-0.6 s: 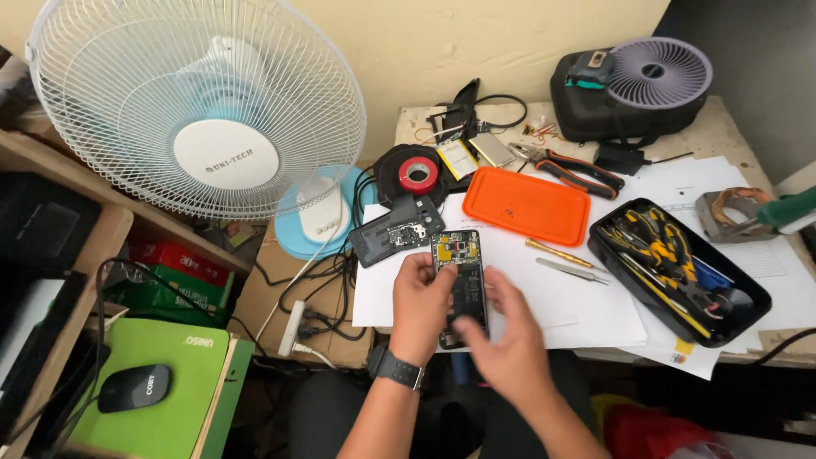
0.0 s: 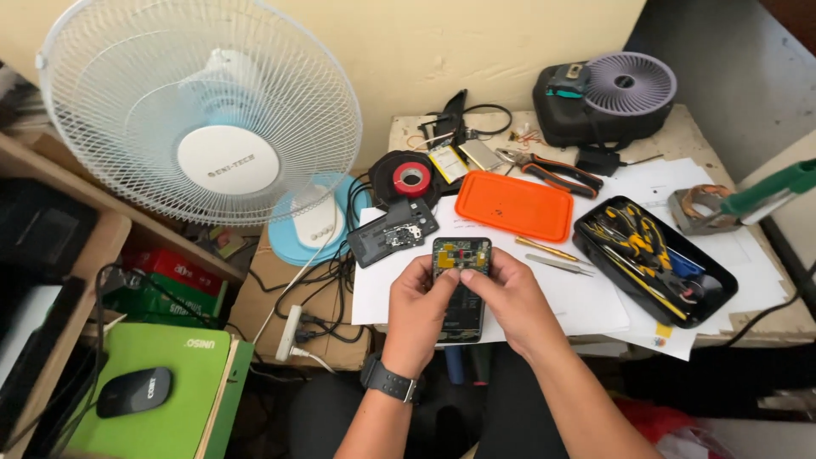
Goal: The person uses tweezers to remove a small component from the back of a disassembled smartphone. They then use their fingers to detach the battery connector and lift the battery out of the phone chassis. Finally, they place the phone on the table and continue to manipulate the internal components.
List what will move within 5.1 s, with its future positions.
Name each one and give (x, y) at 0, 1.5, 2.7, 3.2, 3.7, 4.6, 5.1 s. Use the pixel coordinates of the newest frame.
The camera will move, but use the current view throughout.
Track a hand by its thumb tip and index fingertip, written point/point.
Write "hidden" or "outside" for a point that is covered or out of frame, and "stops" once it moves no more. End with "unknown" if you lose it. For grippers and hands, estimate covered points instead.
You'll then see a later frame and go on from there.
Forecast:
black smartphone with back cover removed: (460, 291) (447, 306) (472, 293) (454, 300) (458, 297) (450, 284) (448, 284)
left hand: (453, 270)/(455, 261) (442, 288)/(434, 286) (437, 302)/(433, 271) (435, 317)/(440, 307) (437, 312)/(442, 300) (428, 287)/(436, 277) (428, 285)/(436, 276)
right hand: (456, 269)/(457, 250) (448, 292)/(448, 276) (482, 314)/(463, 286) (490, 302)/(464, 295) (490, 297)/(469, 289) (477, 279)/(463, 282) (478, 277)/(462, 282)

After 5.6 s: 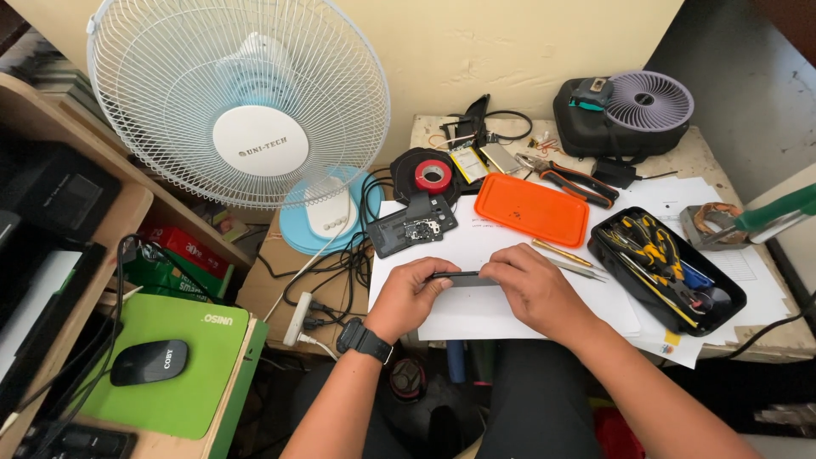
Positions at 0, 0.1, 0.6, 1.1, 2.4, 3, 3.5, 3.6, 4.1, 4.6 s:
right hand: (498, 273)/(482, 277) (498, 273)/(482, 277) (498, 270)/(484, 275) (500, 270)/(483, 276) (501, 270)/(483, 274) (502, 269)/(482, 273) (501, 267)/(481, 270) (501, 267)/(481, 269) (521, 253)/(494, 243) (520, 260)/(504, 249)

